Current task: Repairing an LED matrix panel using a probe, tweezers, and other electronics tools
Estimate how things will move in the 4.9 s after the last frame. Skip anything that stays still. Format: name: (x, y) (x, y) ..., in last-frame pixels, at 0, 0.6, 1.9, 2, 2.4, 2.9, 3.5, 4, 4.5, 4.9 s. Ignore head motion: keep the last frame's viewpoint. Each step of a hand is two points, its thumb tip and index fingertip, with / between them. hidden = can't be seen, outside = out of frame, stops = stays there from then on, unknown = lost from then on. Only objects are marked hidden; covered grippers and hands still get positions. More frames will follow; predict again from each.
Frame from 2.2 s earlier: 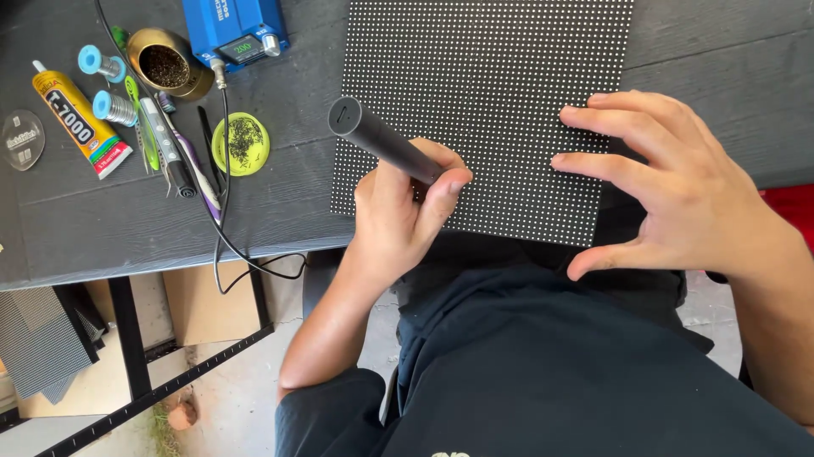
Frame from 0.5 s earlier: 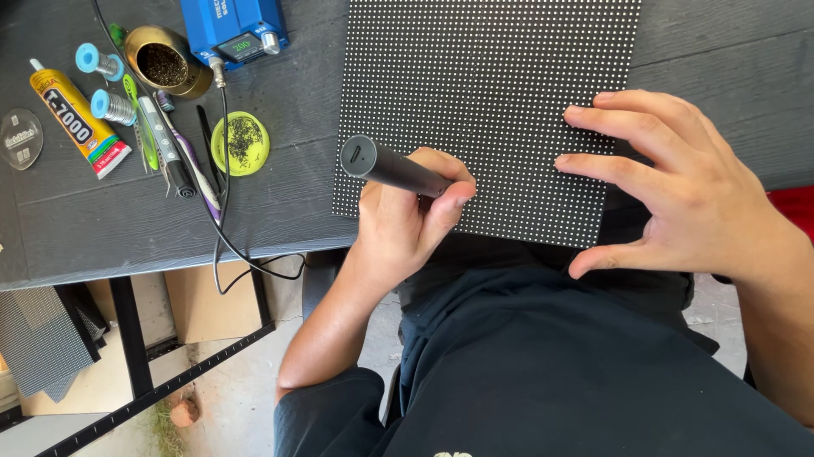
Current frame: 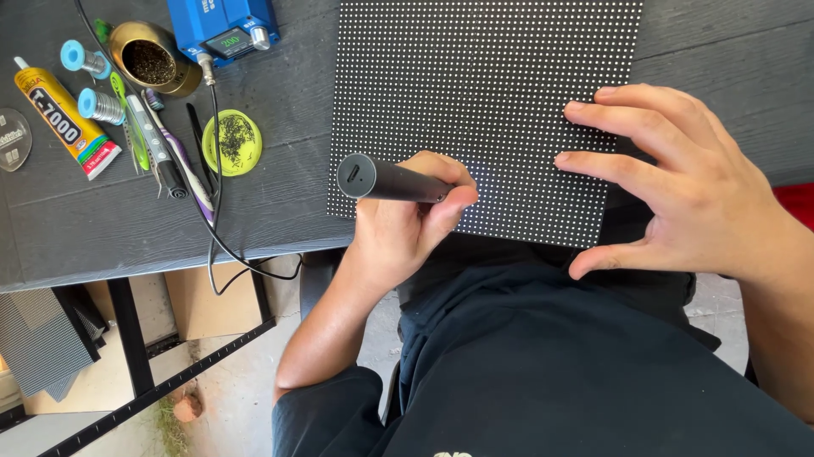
dark gray pen-shaped electric screwdriver: (401, 184) (405, 186) (409, 184) (409, 185) (412, 182) (419, 179) (428, 177) (301, 131) (429, 166) (435, 170)
left hand: (465, 195)/(461, 184) (472, 188)/(468, 186) (473, 191)/(461, 179) (475, 191)/(463, 182) (477, 190)/(464, 181) (478, 191)/(463, 175) (483, 190)/(467, 178) (377, 149)/(393, 141) (500, 193)/(500, 177) (500, 194)/(501, 179)
right hand: (566, 277)/(563, 157) (571, 282)/(566, 153) (594, 283)/(609, 95) (590, 284)/(607, 99) (583, 295)/(583, 121) (557, 280)/(563, 132) stops

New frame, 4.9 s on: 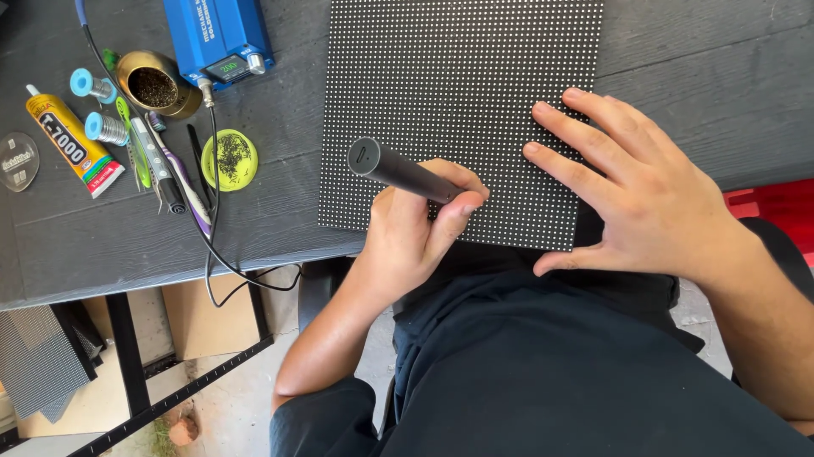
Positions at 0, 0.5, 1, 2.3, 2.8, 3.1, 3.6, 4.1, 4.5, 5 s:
dark gray pen-shaped electric screwdriver: (411, 178) (420, 185) (432, 192) (440, 191) (441, 191) (441, 190) (444, 189) (445, 188) (345, 138) (468, 173)
left hand: (470, 198)/(472, 185) (477, 198)/(475, 188) (484, 204)/(478, 194) (491, 207)/(482, 193) (491, 208)/(482, 192) (491, 208)/(482, 194) (493, 208)/(483, 193) (494, 210)/(479, 192) (412, 159)/(417, 153) (524, 203)/(521, 189)

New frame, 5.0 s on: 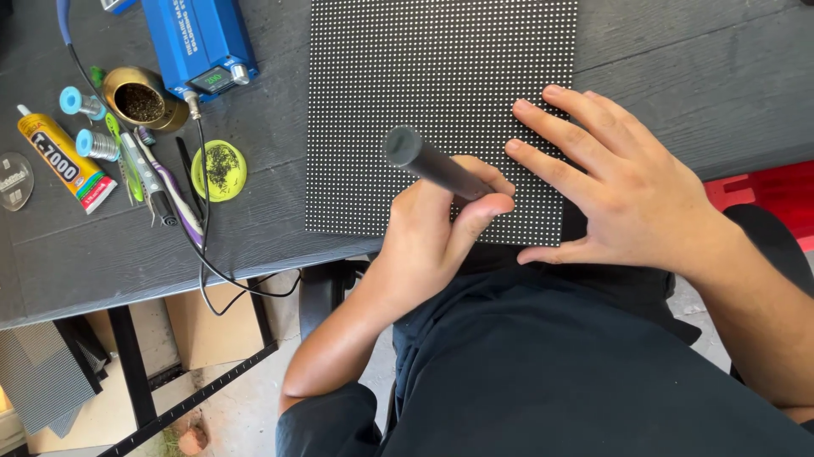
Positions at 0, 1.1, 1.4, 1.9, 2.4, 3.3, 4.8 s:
dark gray pen-shaped electric screwdriver: (445, 171) (459, 181) (466, 186) (469, 191) (475, 193) (478, 193) (406, 138)
left hand: (501, 199)/(499, 186) (508, 203)/(501, 188) (513, 206)/(502, 192) (515, 209)/(504, 194) (520, 210)/(508, 196) (520, 211)/(506, 196) (472, 165)/(482, 162)

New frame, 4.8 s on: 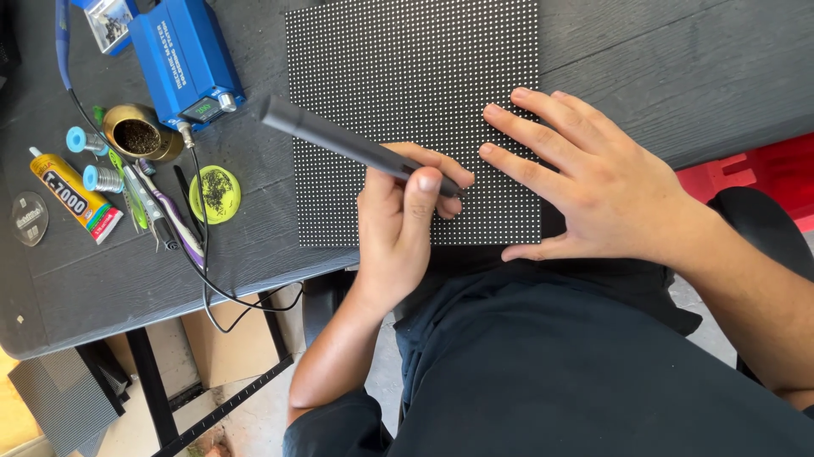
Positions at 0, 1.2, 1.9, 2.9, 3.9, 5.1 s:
dark gray pen-shaped electric screwdriver: (365, 151) (465, 170) (477, 180) (489, 184) stops
left hand: (428, 172)/(443, 168) (515, 202)/(509, 192) (522, 206)/(513, 196) (531, 209)/(515, 201) stops

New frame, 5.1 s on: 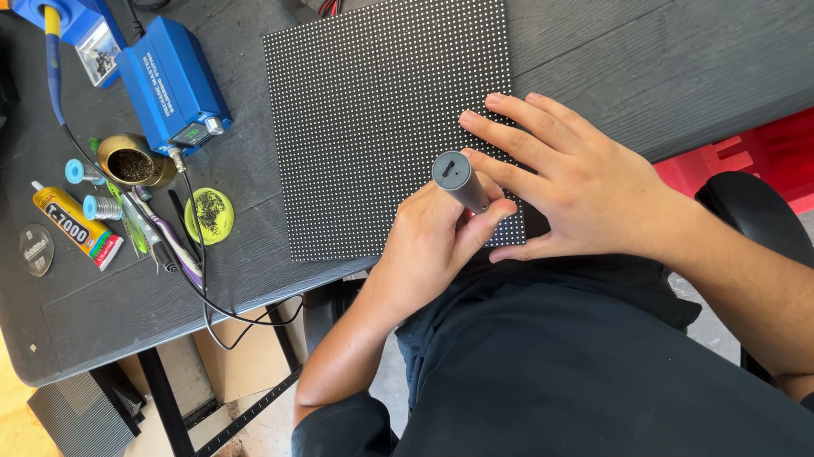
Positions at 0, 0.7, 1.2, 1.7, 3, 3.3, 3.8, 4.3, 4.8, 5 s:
dark gray pen-shaped electric screwdriver: (468, 188) (433, 166) (453, 148) (457, 150) (477, 182) (475, 168) (479, 172) (482, 186) stops
left hand: (507, 209)/(492, 203) (502, 194)/(507, 190) (521, 177)/(521, 185) (525, 181)/(524, 184) (538, 197)/(532, 191) (537, 198)/(526, 185) (534, 190)/(542, 191) (536, 198)/(541, 197) (539, 204)/(535, 195) (544, 201)/(537, 190)

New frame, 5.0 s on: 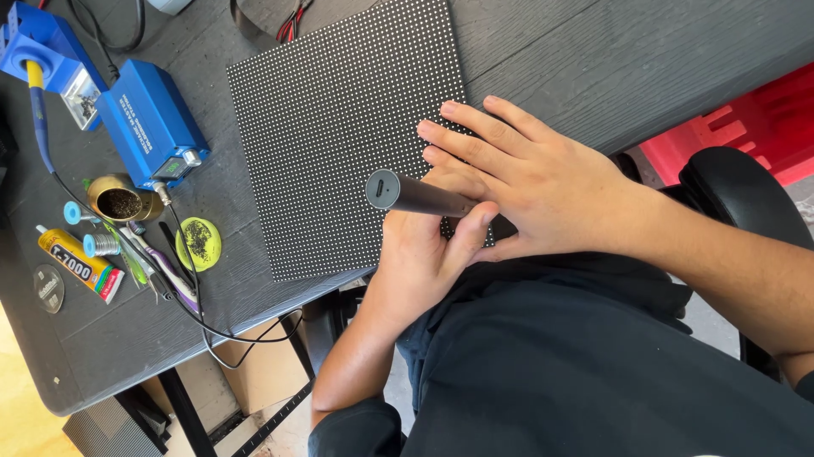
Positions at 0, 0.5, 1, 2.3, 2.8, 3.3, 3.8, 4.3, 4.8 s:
dark gray pen-shaped electric screwdriver: (425, 198) (418, 206) (415, 212) (414, 227) (413, 217) (407, 221) (378, 200) (252, 176) (197, 179)
left hand: (489, 209)/(486, 198) (488, 206)/(480, 197) (491, 208)/(484, 197) (496, 214)/(484, 199) (497, 215)/(478, 189) (502, 224)/(467, 191) (483, 207)/(449, 186) (350, 189)/(345, 190) (209, 207)/(197, 192)
right hand: (460, 254)/(426, 157) (463, 251)/(431, 148) (461, 242)/(434, 143) (459, 234)/(435, 140) (462, 241)/(435, 139) (460, 235)/(437, 140) (489, 234)/(471, 187) (467, 230)/(467, 218) (463, 236)/(457, 223)

